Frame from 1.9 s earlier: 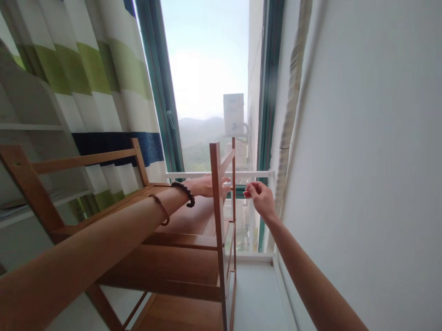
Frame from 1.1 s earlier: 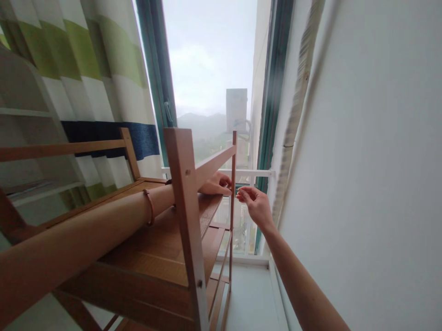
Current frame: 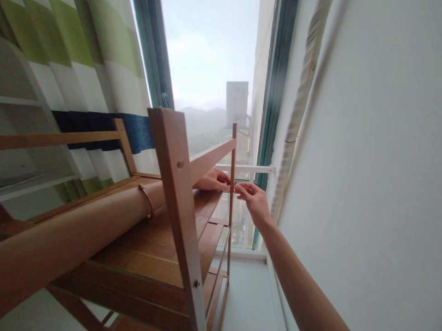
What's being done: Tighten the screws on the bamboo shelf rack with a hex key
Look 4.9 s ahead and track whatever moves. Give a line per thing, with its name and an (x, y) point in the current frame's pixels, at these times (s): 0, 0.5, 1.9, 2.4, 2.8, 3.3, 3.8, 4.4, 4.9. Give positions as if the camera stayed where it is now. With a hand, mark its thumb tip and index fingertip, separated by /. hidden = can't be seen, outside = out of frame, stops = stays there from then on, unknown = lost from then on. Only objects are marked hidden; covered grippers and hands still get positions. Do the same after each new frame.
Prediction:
bamboo shelf rack: (148, 244) (148, 243) (142, 253) (142, 250) (143, 244) stops

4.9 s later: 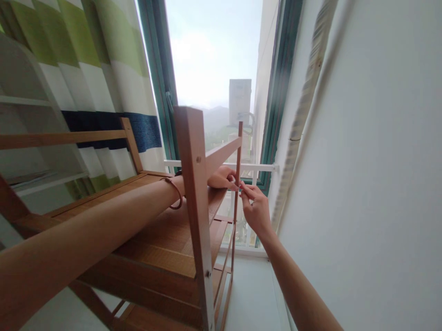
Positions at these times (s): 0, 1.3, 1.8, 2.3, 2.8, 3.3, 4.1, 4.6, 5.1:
metal hex key: hidden outside (245, 327) (243, 258) (242, 194) (247, 195) (246, 178) (246, 184) (246, 185)
right hand: (243, 192)/(237, 182) (240, 318)/(243, 304) unknown

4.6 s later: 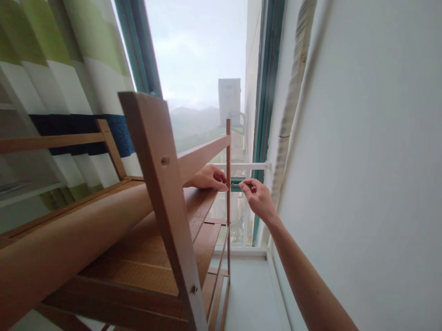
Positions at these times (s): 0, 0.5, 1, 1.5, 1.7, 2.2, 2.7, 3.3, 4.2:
right hand: (243, 184)/(241, 187) (243, 185)/(239, 187) (240, 185)/(237, 188) (239, 184)/(240, 193) (238, 182)/(240, 194) (245, 181)/(243, 190) (247, 184)/(246, 180) (247, 181)/(246, 194) (249, 185)/(245, 183)

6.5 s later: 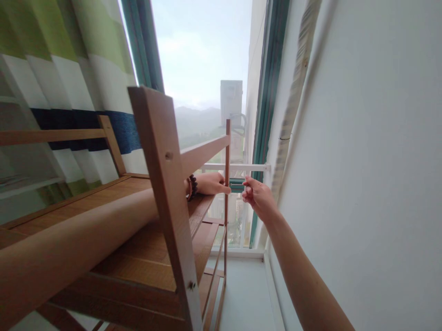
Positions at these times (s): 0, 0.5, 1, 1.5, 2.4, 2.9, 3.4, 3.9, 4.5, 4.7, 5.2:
right hand: (247, 175)/(246, 184) (248, 182)/(249, 189) (249, 185)/(245, 182) (245, 179)/(244, 185) (247, 189)/(243, 183) (247, 180)/(246, 182) (244, 183)/(242, 190) (244, 179)/(241, 187) (244, 184)/(243, 196) (244, 182)/(243, 196) (242, 184)/(247, 200)

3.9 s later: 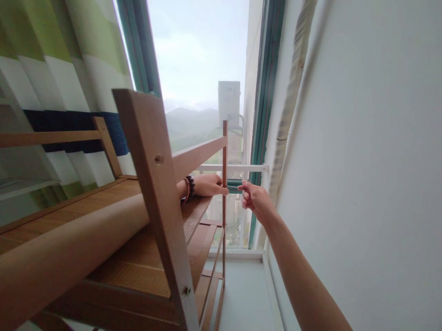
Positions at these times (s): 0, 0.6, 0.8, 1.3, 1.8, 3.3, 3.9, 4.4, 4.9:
left hand: (229, 193)/(220, 196) (229, 193)/(219, 196) (229, 193)/(219, 196) (229, 192)/(219, 196) (229, 193)/(219, 196) (229, 193)/(219, 195) (228, 193)/(219, 196) (228, 193)/(219, 195) (221, 185)/(216, 193)
right hand: (242, 180)/(239, 188) (241, 184)/(241, 197) (241, 183)/(241, 197) (240, 184)/(244, 200) (242, 189)/(238, 187) (247, 190)/(236, 184) (241, 186)/(249, 197) (241, 186)/(248, 196) (240, 181)/(241, 197)

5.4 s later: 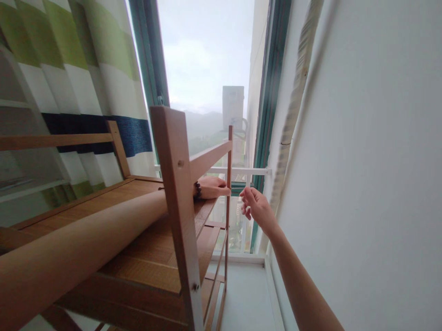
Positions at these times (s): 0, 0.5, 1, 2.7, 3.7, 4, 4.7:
bamboo shelf rack: (146, 248) (145, 248) (145, 248) (143, 254) (159, 262) (167, 259) (207, 237)
metal hex key: (240, 188) (240, 187) (239, 188) (234, 260) hidden hidden outside
left hand: (231, 192)/(225, 196) (231, 192)/(225, 195) (232, 191)/(225, 195) (182, 217)/(189, 202) (108, 320)/(119, 268) outside/(124, 310) outside
right hand: (245, 188)/(243, 198) (247, 187)/(246, 194) (248, 189)/(242, 193) (241, 256)/(238, 262) outside (222, 326)/outside outside

